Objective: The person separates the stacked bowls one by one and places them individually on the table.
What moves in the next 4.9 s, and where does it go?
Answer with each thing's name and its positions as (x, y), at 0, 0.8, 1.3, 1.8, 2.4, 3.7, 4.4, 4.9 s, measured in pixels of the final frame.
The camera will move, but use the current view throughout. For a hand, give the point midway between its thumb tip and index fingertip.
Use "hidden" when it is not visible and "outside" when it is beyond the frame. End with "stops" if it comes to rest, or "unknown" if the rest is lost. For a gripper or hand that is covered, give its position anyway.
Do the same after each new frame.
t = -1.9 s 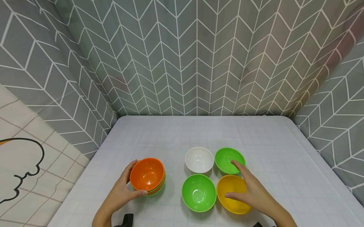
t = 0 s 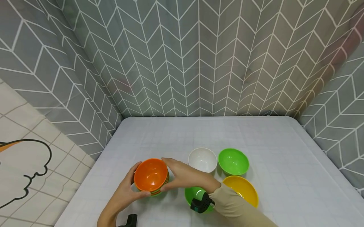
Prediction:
orange plastic bowl: (151, 175) (150, 175) (150, 175) (150, 174) (151, 171) (186, 166) (204, 167) (218, 164)
right hand: (159, 175) (152, 179) (153, 179) (151, 180) (153, 175) (188, 168) (206, 170) (220, 167)

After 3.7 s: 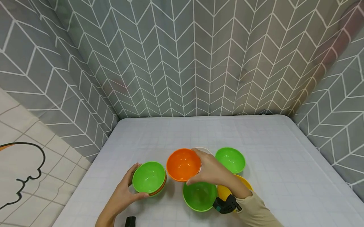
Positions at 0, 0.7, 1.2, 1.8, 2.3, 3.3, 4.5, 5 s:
orange plastic bowl: (184, 165) (201, 166) (215, 163) (233, 158) (246, 154) (262, 157) stops
right hand: (186, 168) (204, 170) (217, 166) (234, 161) (247, 159) (267, 162) (268, 164) (272, 159)

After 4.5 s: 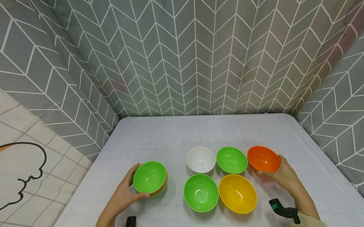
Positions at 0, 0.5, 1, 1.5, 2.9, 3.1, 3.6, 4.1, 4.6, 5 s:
right hand: (270, 164) (275, 159) (247, 157) (219, 154) (162, 172) (159, 175) (153, 182) stops

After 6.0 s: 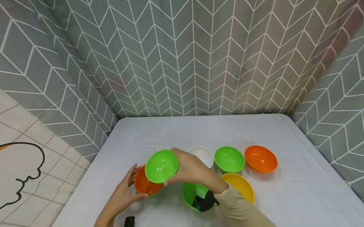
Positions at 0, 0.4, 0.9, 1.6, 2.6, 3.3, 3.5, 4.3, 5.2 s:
green plastic bowl: (162, 166) (173, 163) (186, 162) (207, 156) (240, 155) (254, 165) (258, 167) (270, 182) (273, 191)
right hand: (165, 167) (176, 165) (189, 165) (211, 158) (242, 159) (258, 169) (264, 171) (276, 187) (281, 198)

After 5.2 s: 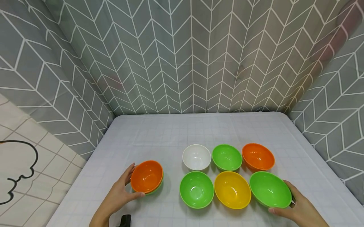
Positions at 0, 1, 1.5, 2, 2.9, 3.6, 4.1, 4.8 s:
right hand: (278, 196) (279, 197) (283, 193) (275, 182) (226, 169) (191, 167) (168, 166) (152, 173)

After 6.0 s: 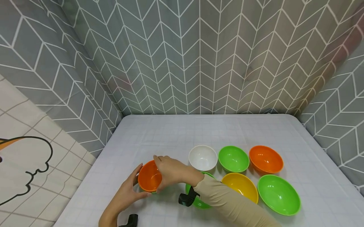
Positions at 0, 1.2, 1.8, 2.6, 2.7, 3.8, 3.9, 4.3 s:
orange plastic bowl: (151, 176) (159, 167) (174, 168) (198, 168) (200, 168) (238, 163) (244, 163) (271, 160)
right hand: (152, 176) (161, 165) (178, 167) (202, 168) (204, 168) (242, 163) (248, 163) (277, 161)

